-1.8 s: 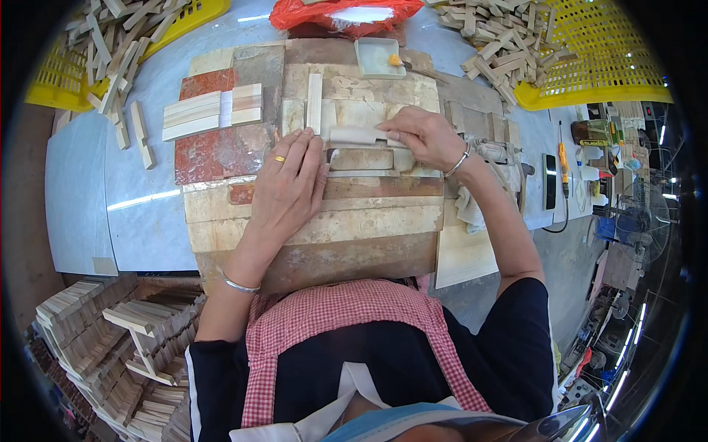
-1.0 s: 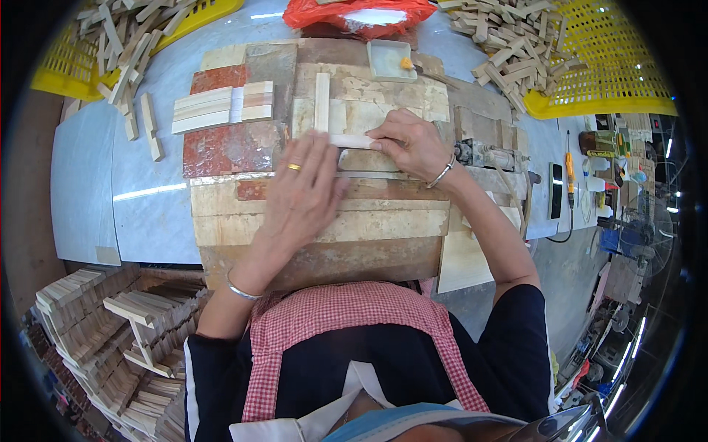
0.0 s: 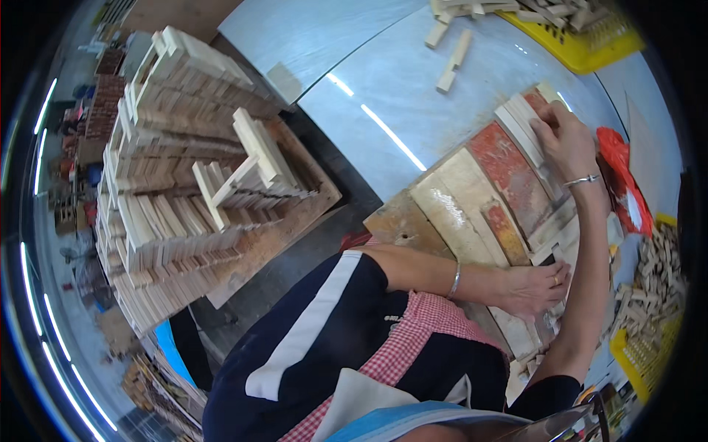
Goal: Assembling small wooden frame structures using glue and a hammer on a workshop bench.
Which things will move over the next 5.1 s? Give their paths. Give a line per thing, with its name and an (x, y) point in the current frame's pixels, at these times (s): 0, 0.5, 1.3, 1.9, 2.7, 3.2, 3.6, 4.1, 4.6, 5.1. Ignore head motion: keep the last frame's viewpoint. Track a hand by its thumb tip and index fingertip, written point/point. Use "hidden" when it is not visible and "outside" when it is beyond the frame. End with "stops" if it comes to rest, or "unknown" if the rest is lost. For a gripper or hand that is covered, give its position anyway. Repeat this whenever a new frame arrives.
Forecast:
notched wooden side strip: (525, 146) (619, 251) (573, 294) (578, 300) (608, 308) stops
left hand: (532, 318)/(563, 287) (527, 313)/(536, 290) (524, 317)/(563, 303) (521, 314)/(559, 309) (521, 313)/(550, 290) (523, 312)/(551, 282) (523, 314)/(559, 282) (523, 314)/(560, 283) (522, 312)/(559, 282) (523, 305)/(562, 279)
right hand: (534, 122)/(536, 106) (619, 226)/(636, 208) (587, 259)/(595, 257) (591, 259)/(600, 255) (545, 245)/(549, 235) (549, 240)/(551, 234) (567, 192)/(574, 182) (568, 193)/(573, 184) (572, 200)/(575, 188) (553, 361)/(569, 357)

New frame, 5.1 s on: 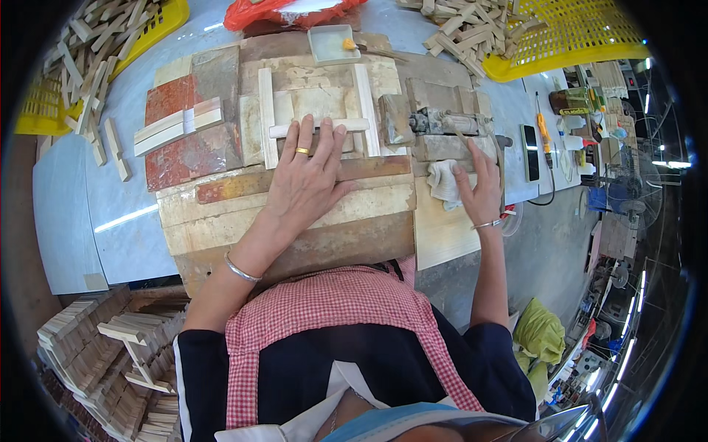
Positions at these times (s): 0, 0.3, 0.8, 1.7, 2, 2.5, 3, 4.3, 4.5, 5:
notched wooden crossbar: (319, 127) (321, 127) (320, 126) (319, 127) (352, 79) (325, 122) (321, 125) stops
notched wooden side strip: (367, 109) (367, 109) (367, 109) (368, 108) (397, 58) (370, 113) stops
white cloth rag: (445, 182) (432, 185) (416, 151) (439, 171) (441, 191) (432, 194) (429, 170) (448, 201) stops
claw hammer: (502, 155) (502, 155) (502, 155) (502, 155) (502, 155) (502, 155) (502, 155) (502, 155) (502, 155) (527, 150)
left hand: (351, 182)/(341, 126) (354, 181)/(342, 129) (352, 182)/(338, 130) (346, 150)/(337, 122) (349, 95)/(346, 82) (337, 151)/(341, 150) (346, 154)/(337, 121) (350, 180)/(331, 126) stops
right hand: (458, 164)/(467, 142) (425, 182)/(440, 155) (414, 156)/(411, 140) (434, 166)/(433, 159) (439, 190)/(455, 171) (424, 201)/(434, 177) (426, 171)/(431, 151) (469, 188)/(475, 173) (502, 178)/(509, 170) (517, 168)/(524, 171)

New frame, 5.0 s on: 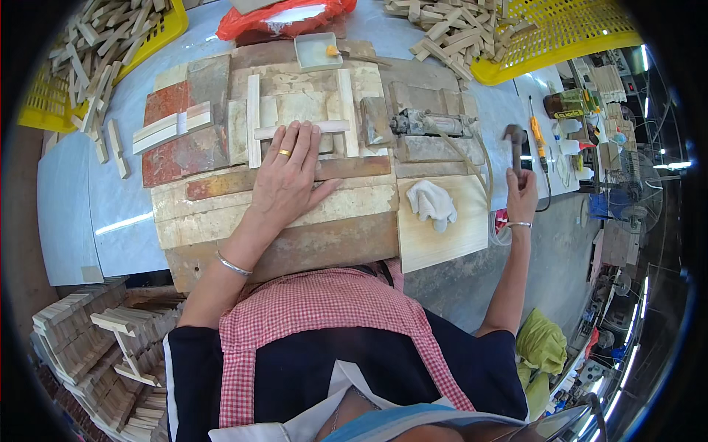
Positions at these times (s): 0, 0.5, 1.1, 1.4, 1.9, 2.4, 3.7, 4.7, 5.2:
notched wooden crossbar: (303, 128) (306, 130) (306, 128) (308, 131) (308, 125) (237, 153) (117, 352) hidden hidden
notched wooden side strip: (253, 120) (253, 120) (253, 120) (253, 120) (259, 116) (173, 160) hidden hidden hidden
notched wooden side strip: (348, 112) (348, 112) (348, 112) (348, 112) (345, 108) (254, 110) hidden hidden hidden
notched wooden side strip: (173, 135) (173, 135) (173, 135) (173, 135) (173, 135) (173, 135) (186, 138) (250, 116) (251, 118)
claw hammer: (517, 150) (384, 128) (337, 101) (280, 132) (498, 139) hidden hidden (489, 151) (489, 151)
left hand: (335, 180)/(314, 128) (336, 182)/(316, 130) (338, 182)/(318, 132) (338, 184)/(320, 139) (338, 168)/(322, 123) (258, 157)/(240, 143) (118, 337)/(103, 330) (258, 159)/(259, 133) (244, 160)/(251, 131)
right hand: (508, 170)/(516, 174) (403, 168)/(409, 137) (356, 153)/(354, 117) (319, 162)/(311, 126) (493, 169)/(499, 153) (496, 164)/(501, 154) (166, 158)/(165, 141) (259, 94)/(261, 78) (453, 78)/(461, 73)

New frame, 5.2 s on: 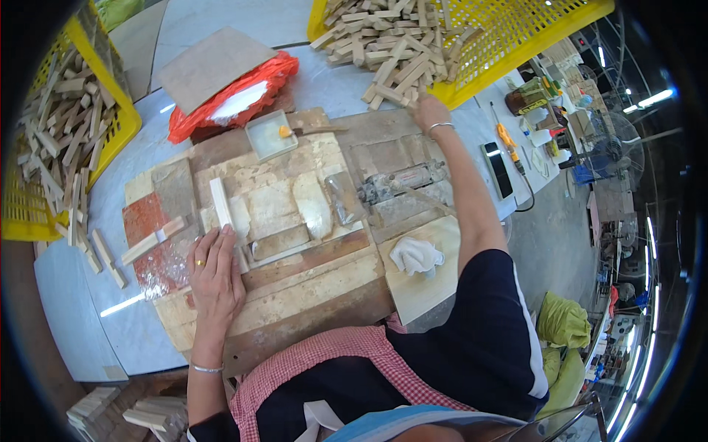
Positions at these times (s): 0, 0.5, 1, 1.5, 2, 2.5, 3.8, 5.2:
notched wooden crossbar: (396, 97) (277, 209) (277, 215) (281, 217) (280, 217) (279, 217) (284, 215) (277, 217)
notched wooden side strip: (154, 240) (154, 240) (154, 240) (154, 240) (153, 239) (317, 176) (332, 181) (314, 192)
white cloth rag: (416, 255) (416, 255) (416, 255) (416, 255) (416, 255) (416, 255) (416, 255) (357, 222)
left hand: (231, 257)/(230, 230) (229, 251)/(233, 222) (244, 250)/(238, 224) (326, 262)/(302, 219) (332, 263)/(315, 223) (325, 259)/(301, 216) (334, 257)/(338, 215) (317, 259)/(294, 221)
right hand: (413, 109)/(419, 101) (312, 202)/(296, 192) (308, 210)/(291, 202) (264, 185)/(255, 176) (158, 239)/(151, 224) (293, 162)/(288, 128) (312, 157)/(313, 140) (355, 224)/(350, 208)

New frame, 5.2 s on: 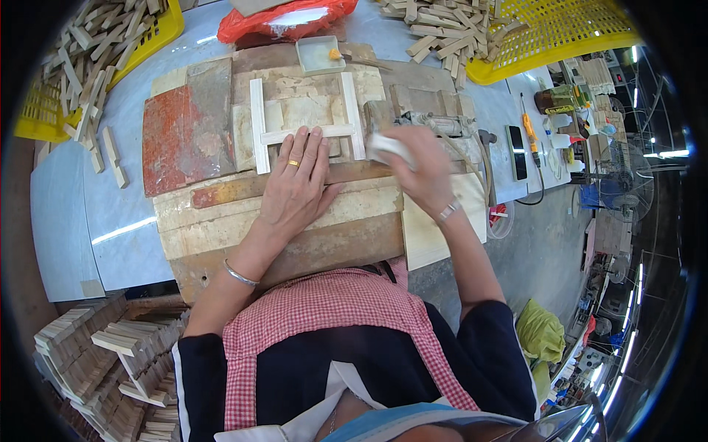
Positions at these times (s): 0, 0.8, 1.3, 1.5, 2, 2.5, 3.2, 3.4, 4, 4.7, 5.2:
notched wooden crossbar: (308, 134) (315, 133) (205, 101) (206, 136) (211, 145) (150, 110) (309, 128) (310, 132) stops
notched wooden side strip: (259, 126) (261, 122) (162, 62) (160, 134) (164, 139) (107, 135) (261, 119) (260, 124) stops
notched wooden side strip: (353, 115) (356, 115) (250, 126) (252, 114) (254, 120) (171, 77) (354, 114) stops
white cloth rag: (389, 150) (364, 118) (424, 184) (366, 155) (356, 128) (266, 124) (443, 173) (423, 157) (277, 139) (441, 194) (441, 200)
left hand: (338, 185)/(325, 139) (335, 164)/(327, 135) (196, 101)/(212, 92) (193, 148)/(209, 146) (225, 147)/(223, 124) (160, 120)/(159, 100) (329, 135)/(334, 118) (340, 162)/(325, 125) (345, 190)/(321, 149) (341, 184)/(322, 132) (342, 183)/(322, 133)
right hand: (385, 154)/(385, 136) (362, 115)/(365, 102) (419, 192)/(426, 170) (377, 165)/(375, 146) (363, 142)/(361, 133) (272, 123)/(271, 106) (435, 174)/(442, 159) (413, 160)/(421, 143) (285, 132)/(279, 118) (456, 191)/(462, 179) (487, 166)/(496, 166)

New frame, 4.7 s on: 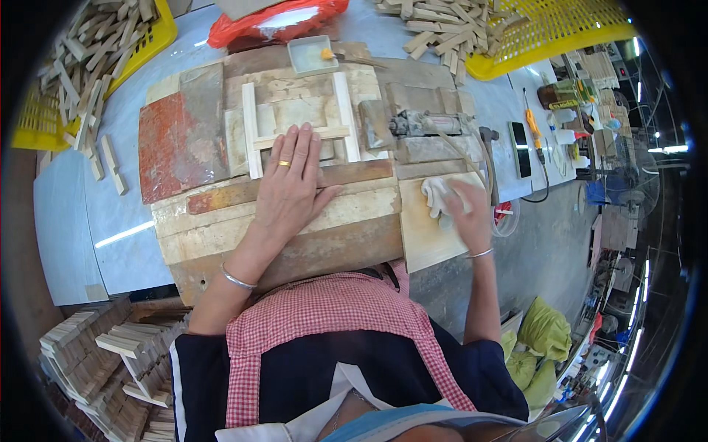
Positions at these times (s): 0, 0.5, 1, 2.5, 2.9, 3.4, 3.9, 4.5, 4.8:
notched wooden crossbar: (302, 136) (306, 137) (303, 135) (307, 133) (319, 123) (109, 323) (128, 366) (129, 378) hidden
notched wooden side strip: (251, 130) (251, 130) (251, 130) (251, 130) (257, 128) (107, 345) (139, 383) hidden hidden
notched wooden side strip: (346, 116) (346, 116) (346, 116) (346, 116) (356, 113) (89, 284) (108, 340) (120, 355) hidden
claw hammer: (489, 150) (492, 149) (429, 121) (440, 103) hidden hidden hidden hidden hidden
left hand: (338, 188)/(317, 135) (340, 186)/(317, 136) (336, 185)/(317, 135) (340, 185)/(320, 134) (326, 140)/(320, 133) (124, 300)/(111, 302) (130, 351)/(126, 356) (68, 303)/(65, 294) (63, 166)/(70, 165)
right hand: (458, 192)/(464, 179) (490, 164)/(500, 165) (437, 155)/(443, 135) (442, 137)/(446, 120) (508, 163)/(514, 156) (494, 147)/(496, 140) (499, 140)/(501, 135) (391, 33)/(383, 21) (184, 39)/(187, 32)

